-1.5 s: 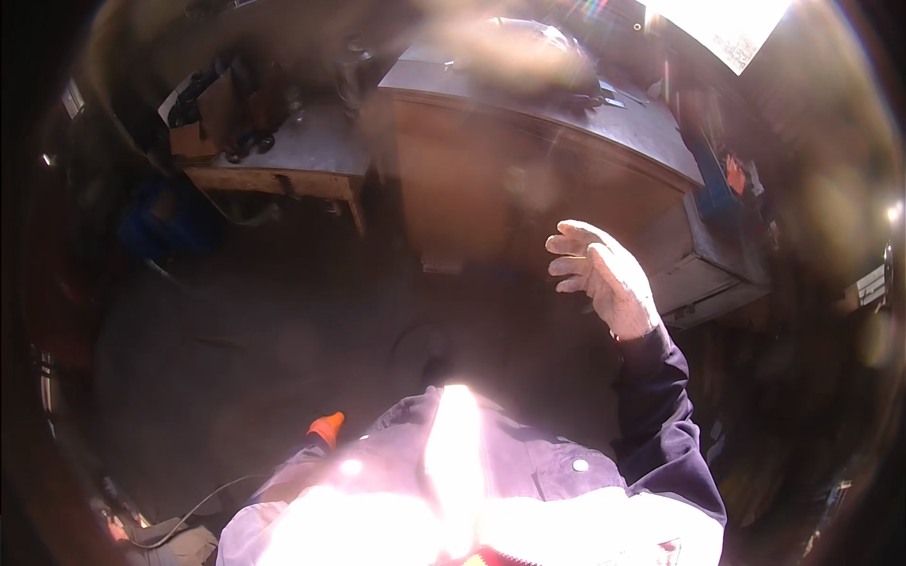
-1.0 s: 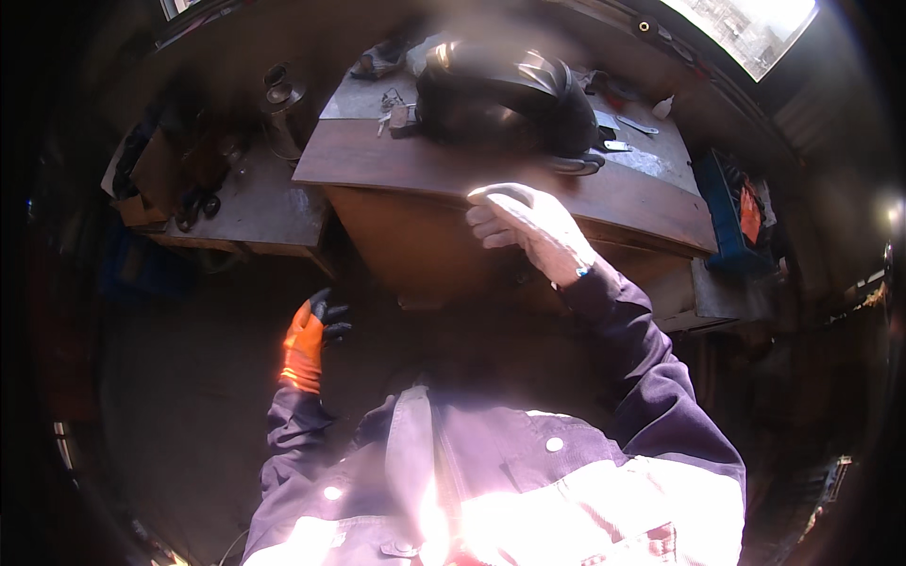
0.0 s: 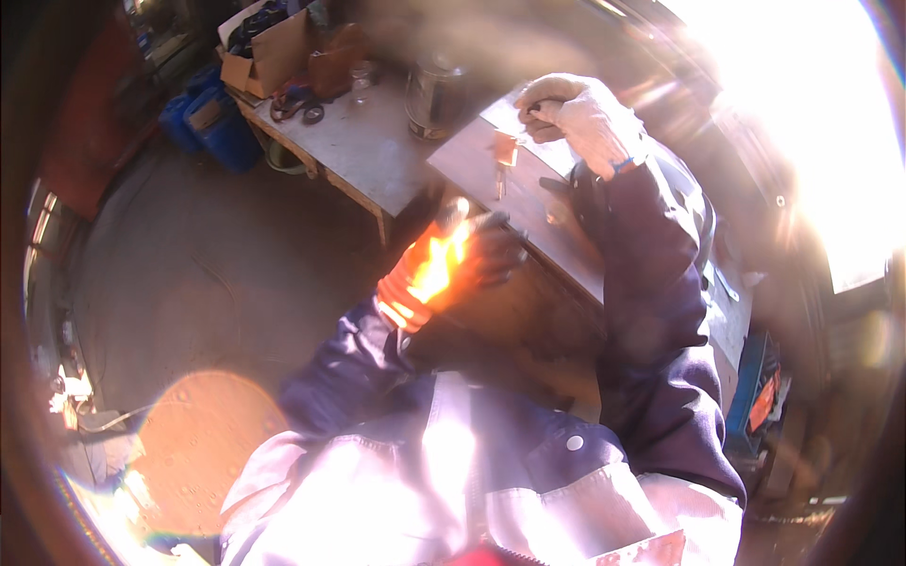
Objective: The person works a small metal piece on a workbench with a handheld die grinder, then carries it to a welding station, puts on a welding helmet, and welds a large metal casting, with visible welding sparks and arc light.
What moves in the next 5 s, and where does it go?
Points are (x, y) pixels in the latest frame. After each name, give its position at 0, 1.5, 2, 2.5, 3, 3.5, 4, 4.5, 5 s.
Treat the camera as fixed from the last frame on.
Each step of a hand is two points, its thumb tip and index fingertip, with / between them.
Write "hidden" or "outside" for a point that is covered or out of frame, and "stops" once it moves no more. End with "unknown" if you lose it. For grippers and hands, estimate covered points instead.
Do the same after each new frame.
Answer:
bunch of keys: (505, 150) (506, 379) (508, 371) (494, 364) (504, 356) (519, 370) stops
left hand: (449, 202)/(497, 216) (510, 339)/(533, 325) (499, 327)/(526, 324) (507, 362)/(510, 335) (477, 328)/(513, 332) (476, 321)/(526, 337) (494, 350)/(511, 350) (509, 376)/(517, 366) (501, 369)/(499, 347)
right hand: (540, 109)/(525, 106) (635, 262)/(673, 252) (613, 251)/(635, 234) (534, 364)/(540, 354) (513, 361)/(506, 361) (544, 356)/(526, 351) (543, 356)/(528, 357) (546, 355)/(531, 354) (537, 366)/(521, 362)

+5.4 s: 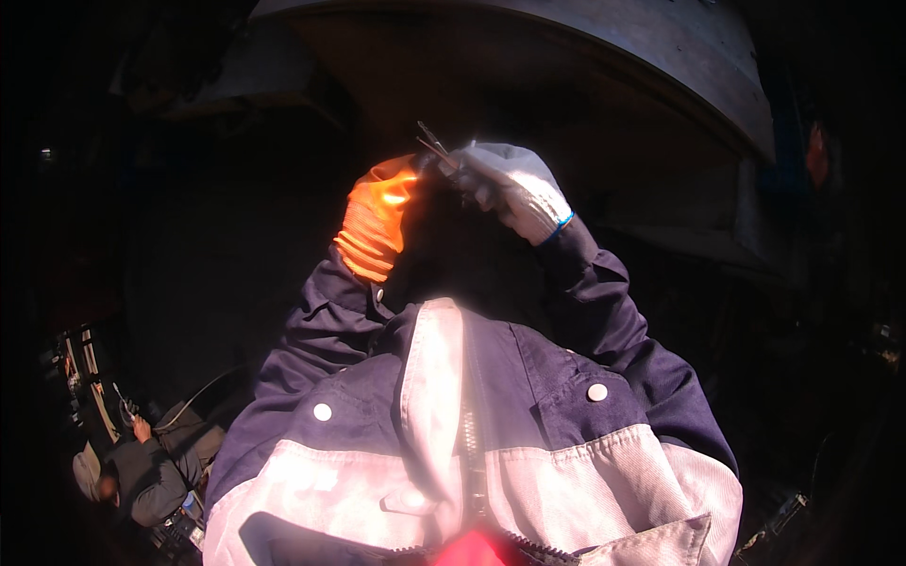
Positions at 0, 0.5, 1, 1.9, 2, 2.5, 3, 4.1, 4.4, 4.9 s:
bunch of keys: (450, 166) (444, 157) (449, 180) (455, 206) (464, 216) (487, 243) (473, 238) (463, 215) stops
left hand: (426, 179)/(430, 163) (402, 150)/(404, 146) (420, 177)/(415, 172) (447, 170)/(448, 167) (462, 182)/(465, 184) (483, 161)/(509, 165) (469, 155)/(502, 171) (473, 208)/(480, 208) (478, 201)/(480, 210) (474, 199)/(478, 204)
right hand: (471, 152)/(455, 160) (481, 171)/(476, 142) (452, 196)/(454, 183) (475, 178)/(467, 170) (491, 185)/(480, 176) (499, 206)/(490, 207) (483, 203)/(478, 205) (487, 188)/(478, 196) (492, 189)/(483, 197) (493, 183)/(483, 188)

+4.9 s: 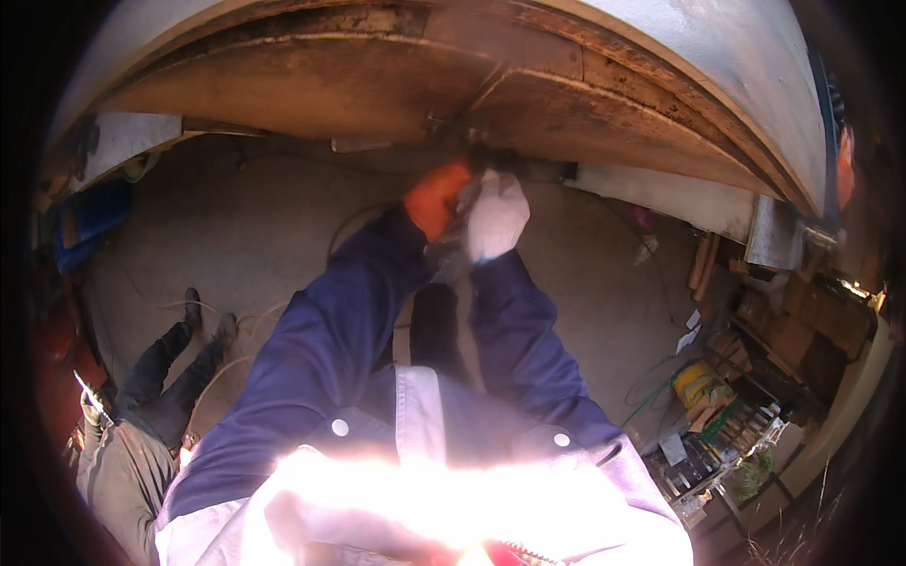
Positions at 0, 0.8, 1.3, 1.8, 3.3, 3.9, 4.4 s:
small padlock: hidden (489, 140) (480, 157) (486, 153) (482, 144) (485, 155) (487, 165)
left hand: (460, 181)/(463, 185) (482, 144)/(490, 150) (469, 174)/(477, 172) (479, 160)/(478, 157) (463, 155)/(467, 160) (464, 191)/(469, 184) (473, 190)/(486, 177)
right hand: (488, 172)/(477, 178) (488, 170)/(488, 175) (484, 184)/(483, 190) (483, 176)/(483, 180) (485, 164)/(485, 170) (484, 193)/(473, 191) (491, 183)/(480, 189)

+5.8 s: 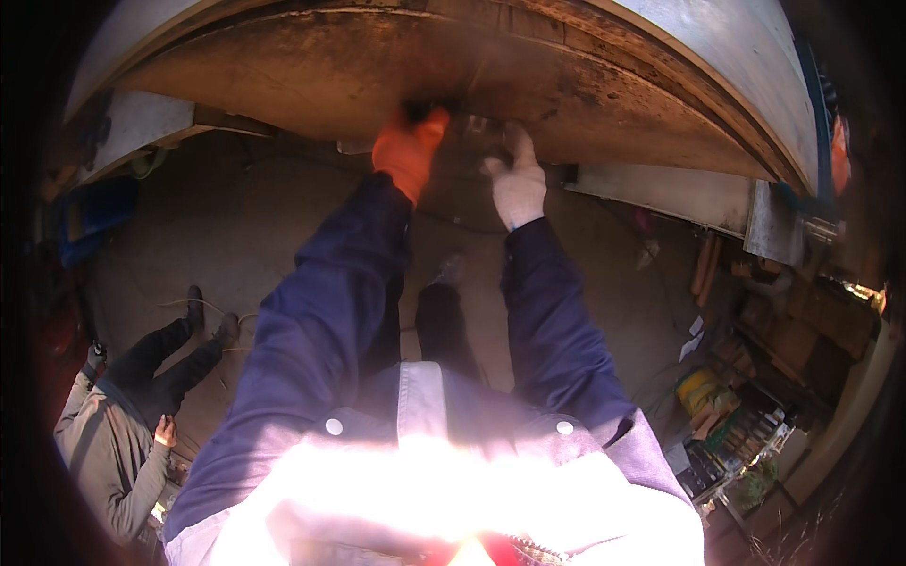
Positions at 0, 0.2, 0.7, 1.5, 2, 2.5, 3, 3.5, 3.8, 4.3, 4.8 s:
wooden cabinet door: (602, 106) (602, 106) (603, 124) (684, 257) (684, 257) (684, 257) (684, 257) (684, 257) (684, 257) (684, 257) (709, 294)
wooden cabinet door with hasp: (304, 78) (304, 78) (304, 78) (337, 75) (304, 156) (305, 109) stops
brown cardboard sheet: hidden hidden hidden (568, 84) (568, 84) (538, 65) (451, 7) (435, 57) (481, 51) (634, 121) hidden
red and silver die grinder: hidden hidden hidden hidden hidden hidden hidden hidden hidden (522, 283) (557, 397)
left hand: (431, 112)/(411, 108) (436, 101)/(413, 97) (426, 124)/(415, 113) (413, 130)/(411, 111) (347, 206)/(329, 185) (399, 272)/(389, 252) (457, 112)/(452, 85) (459, 89)/(460, 61) (475, 91)/(478, 67) (593, 296)/(612, 258) (636, 429)/(656, 408)
right hand: (492, 162)/(509, 137) (476, 178)/(481, 157) (475, 176)/(483, 158) (568, 325)/(571, 324) (613, 118)/(599, 117) (561, 66)/(575, 63) (453, 58)/(465, 18) (541, 44)/(549, 53) (538, 41)/(538, 56) (502, 292)/(506, 288) (546, 410)/(540, 411)

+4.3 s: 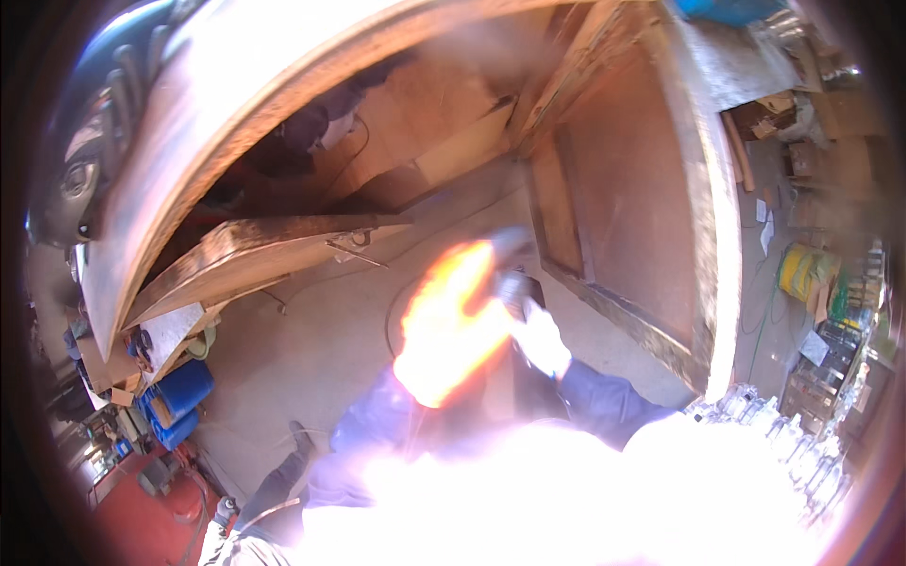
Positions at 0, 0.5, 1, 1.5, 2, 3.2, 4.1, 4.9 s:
wooden cabinet door: (634, 205) (679, 200) (395, 389) stops
red and silver die grinder: (515, 293) (631, 372) (628, 312) (211, 359) (247, 470) (260, 542) outside outside
left hand: (517, 289)/(519, 238) (678, 389)/(693, 354) (332, 348)/(302, 330) (249, 430)/(213, 382) (256, 485)/(237, 447) (266, 561)/(258, 520) outside/(316, 544) outside
right hand: (497, 313)/(505, 305) (626, 390)/(624, 393) (618, 362)/(620, 346) (302, 411)/(279, 366) (186, 487)/(179, 461) (196, 522)/(204, 516) outside unknown

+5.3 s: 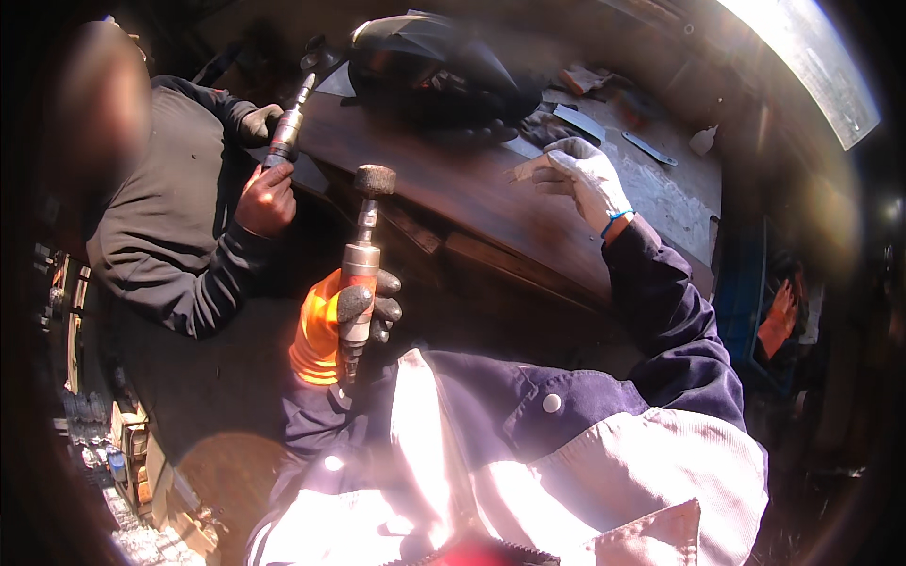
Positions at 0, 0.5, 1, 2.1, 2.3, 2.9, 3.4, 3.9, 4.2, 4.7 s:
red and silver die grinder: (358, 279) (342, 279) (308, 248) (347, 225) (344, 220) (331, 218) (350, 213) (342, 220) (344, 209) (355, 200)
shiny rectangular metal plate: (579, 122) (529, 74) (484, 39) (553, 111) stops
black work glove: hidden hidden (406, 116) (406, 116) (403, 114) (458, 90) (465, 59) stops
left hand: (360, 294)/(383, 281) (346, 296)/(371, 282) (306, 262)/(332, 246) (353, 232)/(356, 237) (346, 226)/(356, 233) (313, 195)/(331, 206) (348, 217)/(371, 225) (347, 229)/(364, 231) (340, 215)/(365, 223) (349, 204)/(374, 214)
right hand: (544, 157)/(542, 151) (523, 96)/(515, 101) (500, 52)/(500, 59) (487, 150)/(489, 142) (432, 154)/(435, 121) (465, 65)/(462, 56) (515, 98)/(524, 95) (579, 82)/(588, 81) (572, 68)/(578, 57) (566, 74)/(570, 89)

